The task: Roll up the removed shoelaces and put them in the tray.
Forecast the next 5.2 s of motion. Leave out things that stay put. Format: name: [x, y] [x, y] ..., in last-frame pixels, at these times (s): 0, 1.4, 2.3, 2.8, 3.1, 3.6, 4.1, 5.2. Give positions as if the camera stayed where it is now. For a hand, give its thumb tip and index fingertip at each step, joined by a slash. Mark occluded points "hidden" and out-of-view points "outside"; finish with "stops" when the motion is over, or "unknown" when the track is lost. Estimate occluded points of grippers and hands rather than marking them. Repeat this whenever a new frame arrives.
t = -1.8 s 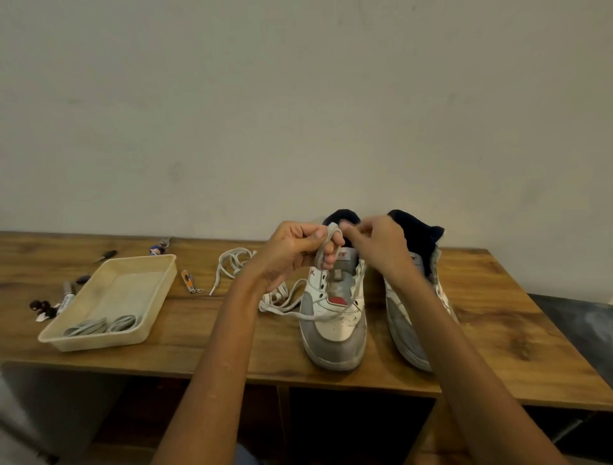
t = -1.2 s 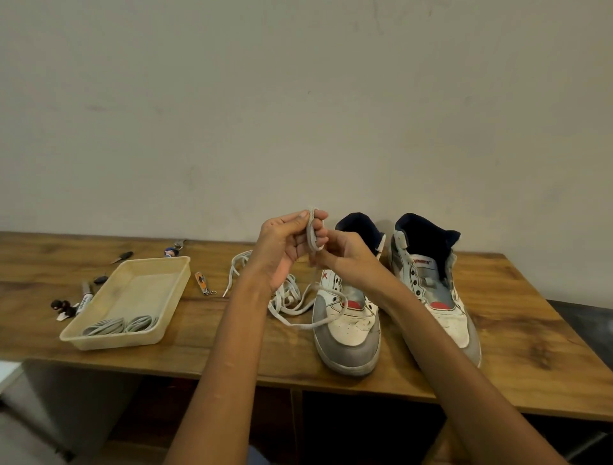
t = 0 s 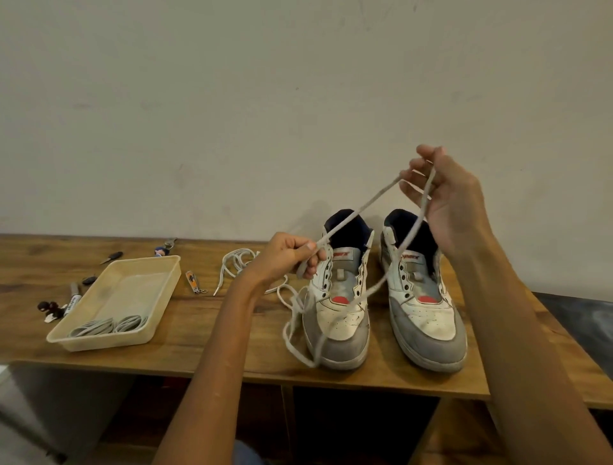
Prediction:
light grey shoelace: [369, 204] [297, 228] [346, 263] [300, 227] [303, 226] [299, 225] [317, 224] [314, 238]
left hand: [314, 245]/[323, 260] [283, 209]/[302, 207] [348, 262]/[359, 272] [299, 205]/[314, 213] [301, 206]/[318, 211] [287, 203]/[304, 206] [318, 220]/[326, 212] [318, 231]/[327, 238]
right hand: [433, 149]/[412, 154] [299, 254]/[303, 270] [382, 180]/[373, 196] [350, 209]/[369, 245] [312, 241]/[300, 207] [299, 249]/[301, 267] [333, 218]/[321, 226] [327, 230]/[320, 225]

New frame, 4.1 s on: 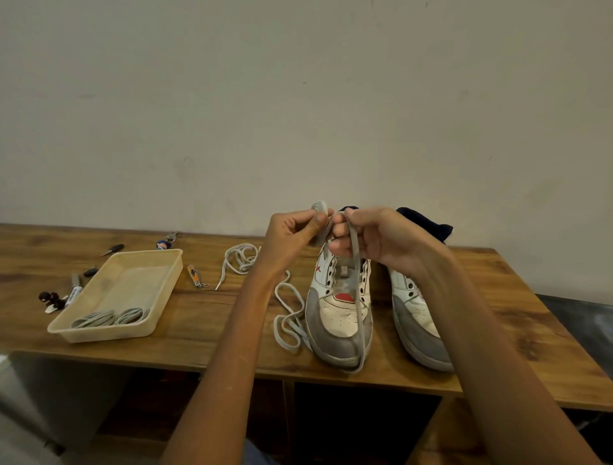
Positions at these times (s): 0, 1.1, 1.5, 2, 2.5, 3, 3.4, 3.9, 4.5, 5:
light grey shoelace: [323, 221] [320, 234] [338, 239] [303, 215] [345, 250] [337, 244] [325, 226] [292, 201] [292, 203] [307, 210]
left hand: [323, 216]/[332, 209] [323, 227]/[333, 234] [339, 229]/[359, 235] [304, 205]/[313, 206] [351, 251]/[355, 256] [346, 234]/[361, 243] [323, 209]/[347, 215] [293, 185]/[319, 183] [288, 190]/[310, 186] [302, 197]/[315, 193]
right hand: [340, 215]/[328, 222] [333, 227]/[326, 222] [351, 199]/[342, 195] [308, 242]/[310, 267] [358, 185]/[358, 205] [381, 219]/[375, 201] [343, 207]/[335, 199] [299, 229]/[306, 221] [312, 208]/[317, 195] [320, 243]/[313, 255]

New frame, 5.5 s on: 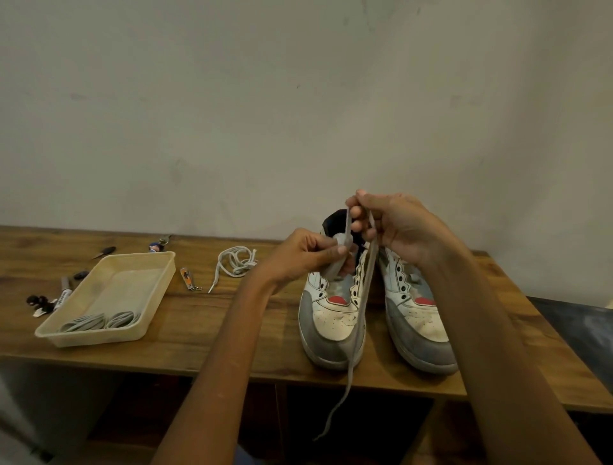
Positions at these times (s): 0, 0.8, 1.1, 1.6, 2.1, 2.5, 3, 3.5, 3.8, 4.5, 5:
light grey shoelace: [339, 251] [303, 218] [297, 220] [339, 249] [326, 238] [314, 233] [330, 244] [295, 221] [320, 231] [313, 225] [296, 219]
left hand: [346, 249]/[354, 254] [298, 194]/[317, 197] [293, 202]/[306, 205] [344, 249]/[350, 254] [332, 225]/[350, 228] [315, 218]/[331, 221] [331, 235]/[354, 239] [296, 211]/[307, 208] [323, 225]/[332, 241] [317, 215]/[333, 211] [301, 214]/[308, 207]
right hand: [353, 194]/[347, 205] [299, 247]/[293, 229] [306, 255]/[294, 267] [356, 196]/[343, 207] [379, 195]/[378, 189] [328, 227]/[325, 219] [344, 206]/[339, 204] [302, 252]/[299, 266] [327, 208]/[322, 228] [329, 199]/[301, 216] [306, 230]/[309, 243]

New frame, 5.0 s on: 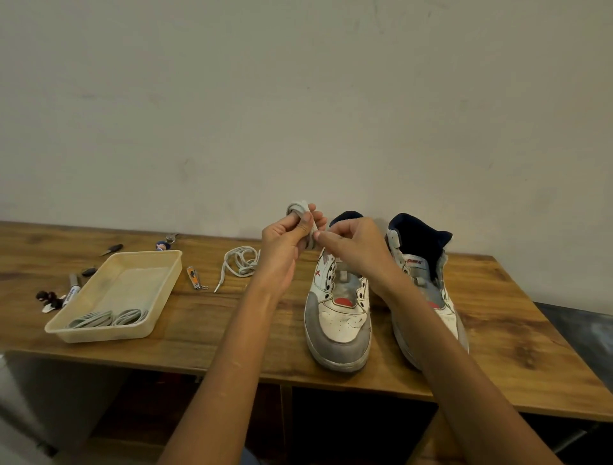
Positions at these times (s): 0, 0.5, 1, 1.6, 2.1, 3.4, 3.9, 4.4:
light grey shoelace: [304, 221] [293, 220] [196, 227] [172, 258] [157, 273] [143, 277] stops
light grey shoelace: [240, 261] [240, 261] [240, 261] [240, 261] [240, 261] [228, 264] [295, 243] [296, 299]
cream plastic tray: [120, 294] [120, 294] [120, 294] [126, 295] [143, 302] [134, 300] stops
left hand: [309, 216]/[316, 209] [297, 222]/[313, 216] [182, 217]/[207, 217] [72, 324]/[49, 322] [77, 328]/[70, 320] [172, 256]/[176, 236] [286, 254]/[289, 260] [283, 243]/[294, 247]
right hand: [313, 232]/[317, 245] [302, 231]/[302, 223] [202, 234]/[204, 240] [176, 252]/[175, 248] [159, 265]/[163, 270] [260, 276]/[255, 277] [349, 210]/[345, 202] [295, 240]/[290, 236]

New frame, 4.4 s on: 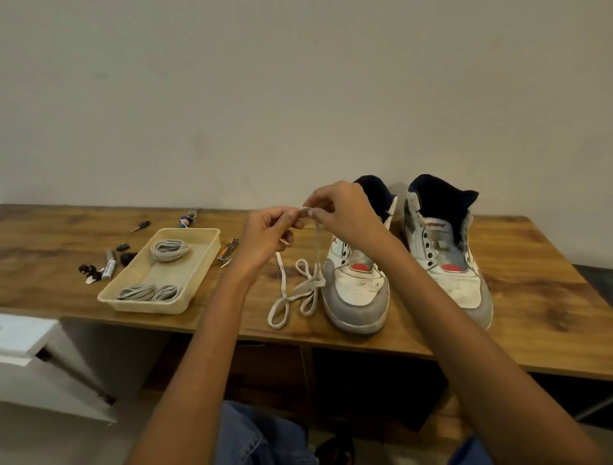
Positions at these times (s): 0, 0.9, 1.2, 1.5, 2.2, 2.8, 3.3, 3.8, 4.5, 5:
light grey shoelace: [308, 264] [270, 207] [272, 204] [279, 189] [307, 217] [275, 202] [314, 222] [301, 207] [283, 212] [266, 211]
left hand: [296, 210]/[307, 213] [284, 208]/[291, 195] [290, 214]/[303, 205] [280, 210]/[299, 218] [317, 242]/[331, 246] [288, 213]/[287, 190] [314, 234]/[327, 215] [311, 210]/[324, 208] [284, 196]/[299, 190] [262, 192]/[273, 188]
right hand: [308, 206]/[303, 203] [290, 235]/[295, 245] [303, 208]/[302, 225] [306, 218]/[300, 218] [323, 187]/[315, 178] [286, 216]/[286, 227] [317, 174]/[323, 195] [327, 170]/[336, 205] [284, 235]/[273, 212] [291, 229]/[286, 241]

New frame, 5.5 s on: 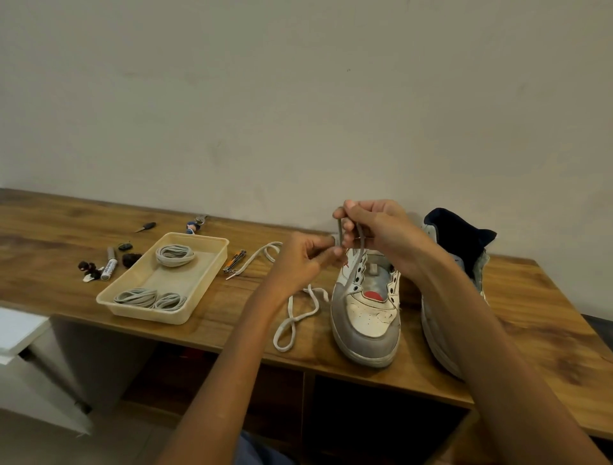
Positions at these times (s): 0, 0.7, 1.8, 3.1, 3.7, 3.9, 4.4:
light grey shoelace: [339, 237] [304, 233] [307, 226] [303, 240] [313, 256] [314, 249] [301, 229]
left hand: [340, 251]/[349, 254] [301, 216]/[314, 211] [300, 222]/[313, 223] [312, 223]/[323, 228] [319, 243]/[334, 250] [317, 240]/[331, 244] [300, 210]/[313, 211]
right hand: [342, 202]/[332, 218] [301, 238]/[293, 212] [319, 247]/[309, 258] [343, 221]/[349, 183] [330, 206]/[321, 201] [330, 201]/[318, 195] [301, 253]/[298, 263]

